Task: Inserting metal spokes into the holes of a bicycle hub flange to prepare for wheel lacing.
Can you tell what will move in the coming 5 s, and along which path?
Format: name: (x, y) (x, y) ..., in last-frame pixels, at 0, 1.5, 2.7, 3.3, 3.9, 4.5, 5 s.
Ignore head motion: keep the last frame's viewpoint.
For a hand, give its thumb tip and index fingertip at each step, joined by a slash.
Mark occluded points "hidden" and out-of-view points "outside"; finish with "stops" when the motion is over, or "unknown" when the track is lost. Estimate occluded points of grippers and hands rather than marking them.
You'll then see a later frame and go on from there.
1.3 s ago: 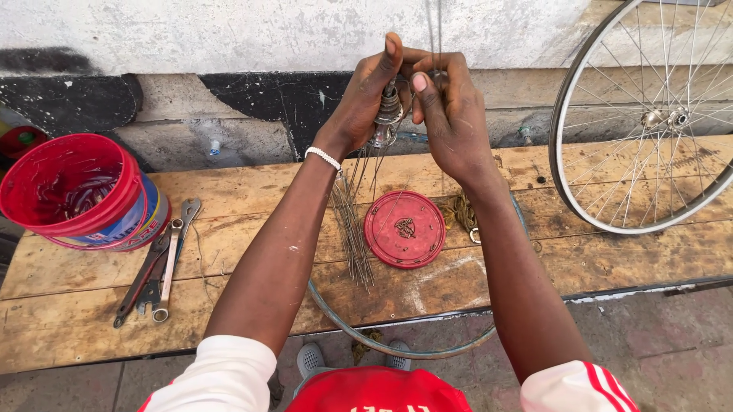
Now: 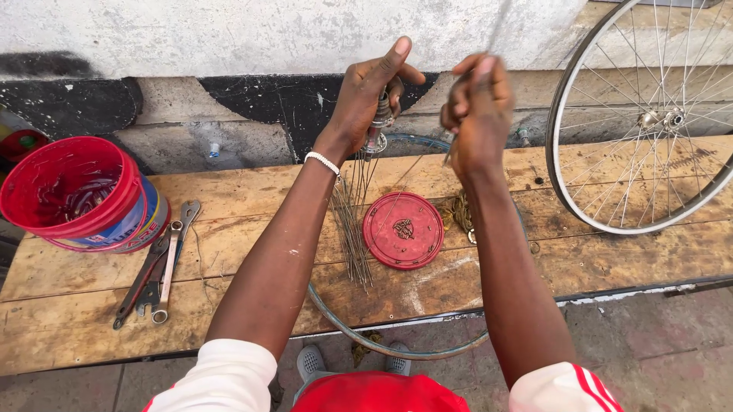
small bunch of metal spokes: (481, 80) (474, 84) (441, 80) (424, 69) (438, 70) stops
left hand: (405, 47)/(423, 86) (395, 56)/(394, 111) (405, 52)/(406, 107) (385, 45)/(397, 96) (388, 40)/(397, 96) stops
right hand: (487, 61)/(456, 73) (542, 4)/(508, 25) (460, 20)/(434, 38) (419, 31)/(405, 63) (435, 57)/(422, 46) (431, 69)/(423, 69) (427, 74)/(425, 80)

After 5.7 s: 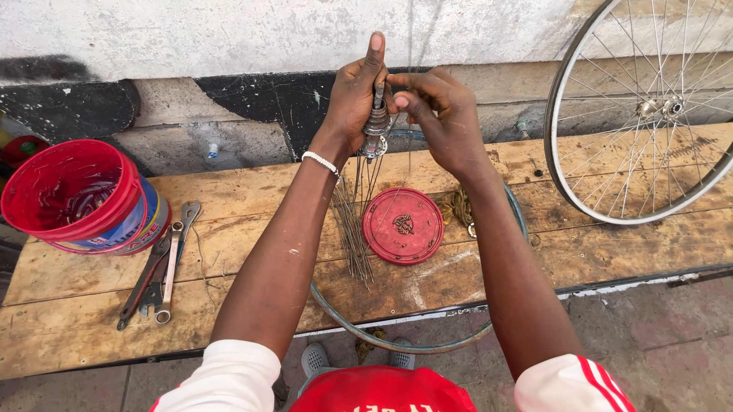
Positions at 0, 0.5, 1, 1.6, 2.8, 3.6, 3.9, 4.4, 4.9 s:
silver bicycle hub: (374, 124) (373, 128) (376, 127) (374, 132) (375, 133) (373, 130) (373, 125) (329, 112) (328, 133)
small bunch of metal spokes: (410, 89) (446, 63) (457, 64) (451, 69) (408, 88) hidden hidden hidden hidden
left hand: (382, 39)/(377, 90) (383, 40)/(381, 90) (389, 37)/(387, 89) (387, 41)/(385, 94) (390, 42)/(385, 94) (387, 37)/(384, 92) (381, 36)/(379, 86) (280, 27)/(304, 68) (276, 125)/(294, 132)
right hand: (396, 96)/(389, 81) (437, 59)/(437, 58) (462, 52)/(460, 59) (440, 64)/(447, 75) (396, 96)/(390, 100) (409, 106)/(397, 97) (358, 176)/(391, 100) (363, 163)/(370, 176) (405, 107)/(424, 125)

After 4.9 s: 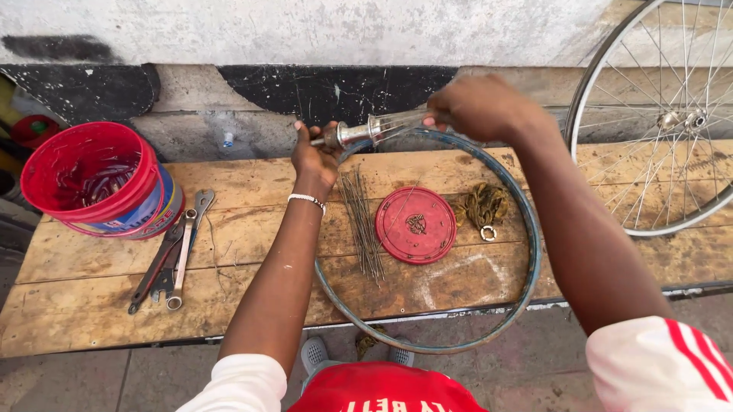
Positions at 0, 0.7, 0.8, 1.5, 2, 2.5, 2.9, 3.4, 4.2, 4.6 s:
silver bicycle hub: (352, 134) (381, 155) (376, 160) (343, 164) (342, 166) (360, 176) (378, 176) (383, 176) (384, 163) (387, 173)
small bunch of metal spokes: hidden hidden hidden hidden (366, 230) (398, 178) (418, 161) (444, 146) (445, 141) (436, 131)
left hand: (298, 123)/(316, 130) (419, 109)/(424, 82) (413, 117)/(409, 110) (335, 107)/(355, 124) (341, 101)/(360, 120) (382, 108)/(389, 121) (426, 110)/(430, 125) (429, 105)/(435, 123) (423, 93)/(429, 101) (431, 105)/(432, 104)
right hand: (434, 113)/(452, 132) (404, 101)/(399, 92) (405, 111)/(405, 104) (357, 221)/(370, 218) (369, 209)/(374, 213) (399, 171)/(399, 174) (427, 151)/(424, 151) (451, 142)/(447, 137) (452, 119)/(435, 118) (441, 125)/(424, 136)

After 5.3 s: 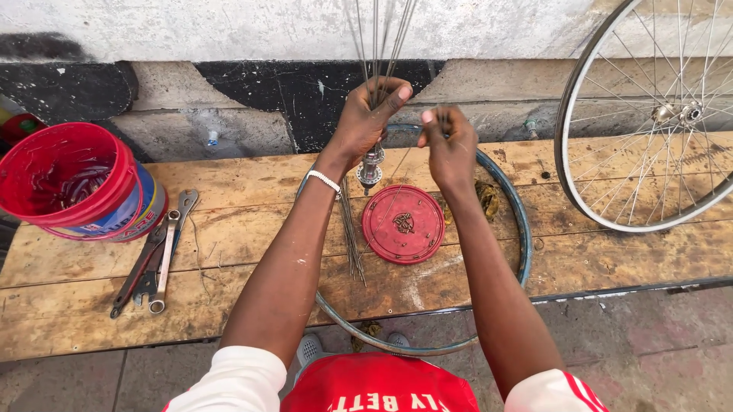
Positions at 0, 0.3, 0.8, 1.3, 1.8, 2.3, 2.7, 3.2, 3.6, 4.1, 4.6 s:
silver bicycle hub: (370, 164) (381, 158) (380, 153) (378, 151) (377, 159) (376, 159) (377, 150) (383, 148) (380, 135) (383, 127) (380, 136)
small bunch of metal spokes: (435, 128) (455, 111) (401, 159) (395, 174) (416, 162) (448, 93) (440, 81) (424, 82) (422, 79) (431, 92) (437, 86)
left hand: (408, 88)/(408, 90) (396, 84)/(396, 116) (389, 83)/(386, 113) (381, 87)/(380, 111) (370, 85)/(383, 118) (400, 77)/(381, 110) (403, 61)/(384, 94) (411, 56)/(402, 100) (401, 23)/(403, 60) (380, 18)/(380, 59) (430, 53)/(426, 60)
right hand: (429, 113)/(421, 119) (446, 101)/(433, 118) (398, 146)/(387, 161) (394, 155)/(379, 162) (418, 155)/(404, 158) (448, 89)/(434, 96) (441, 75)/(426, 84) (419, 80)/(413, 94) (408, 72)/(409, 95) (400, 94)/(417, 105) (433, 68)/(436, 76)

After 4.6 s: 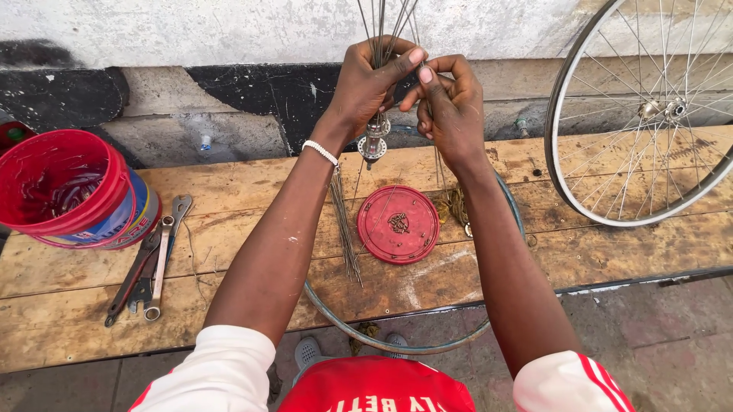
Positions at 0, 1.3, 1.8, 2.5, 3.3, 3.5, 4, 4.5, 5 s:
silver bicycle hub: (373, 136) (381, 146) (386, 148) (385, 149) (376, 153) (376, 154) (378, 154) (379, 153) (384, 151)
small bunch of metal spokes: (428, 86) (457, 62) (426, 77) (431, 126) (475, 71) (478, 70) (465, 64) (462, 61) (428, 76)
left hand: (421, 53)/(418, 61) (416, 48)/(415, 87) (424, 54)/(414, 80) (374, 31)/(386, 72) (394, 45)/(387, 91) (398, 47)/(393, 92) (402, 48)/(394, 92) (404, 43)/(396, 90) (403, 37)/(397, 86)
right hand: (424, 69)/(427, 76) (453, 56)/(437, 77) (414, 74)/(425, 103) (431, 100)/(415, 120) (478, 59)/(448, 72) (484, 57)/(452, 72) (471, 45)/(444, 66) (470, 39)/(443, 59) (425, 52)/(416, 77)

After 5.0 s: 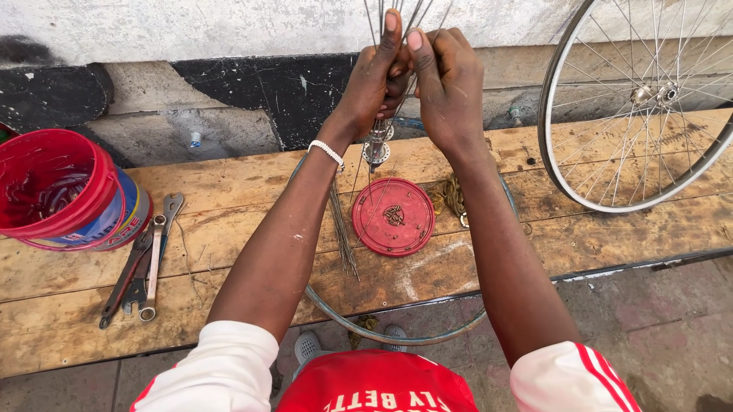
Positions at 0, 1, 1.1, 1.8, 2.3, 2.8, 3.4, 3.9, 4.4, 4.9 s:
silver bicycle hub: (377, 141) (344, 138) (337, 138) (306, 142) (309, 128) (285, 121) (303, 130) (316, 142) (320, 147) (326, 147)
small bunch of metal spokes: hidden hidden hidden (337, 218) (338, 217) (339, 209) (371, 133) (367, 70) (349, 78) (337, 76)
left hand: (392, 22)/(388, 74) (341, 33)/(346, 76) (329, 34)/(338, 75) (276, 30)/(297, 79) (283, 13)/(319, 54) (292, 9)/(295, 46) (273, 10)/(293, 61) (322, 23)/(326, 81) (329, 25)/(336, 81) (332, 26)/(336, 78)
right hand: (415, 37)/(407, 64) (356, 209)/(374, 216) (368, 212)/(374, 214) (339, 214)/(348, 221) (335, 214)/(350, 206) (339, 208)/(347, 216) (374, 135)/(368, 139) (357, 70)/(360, 78) (350, 81)/(345, 84) (346, 74)/(356, 86)

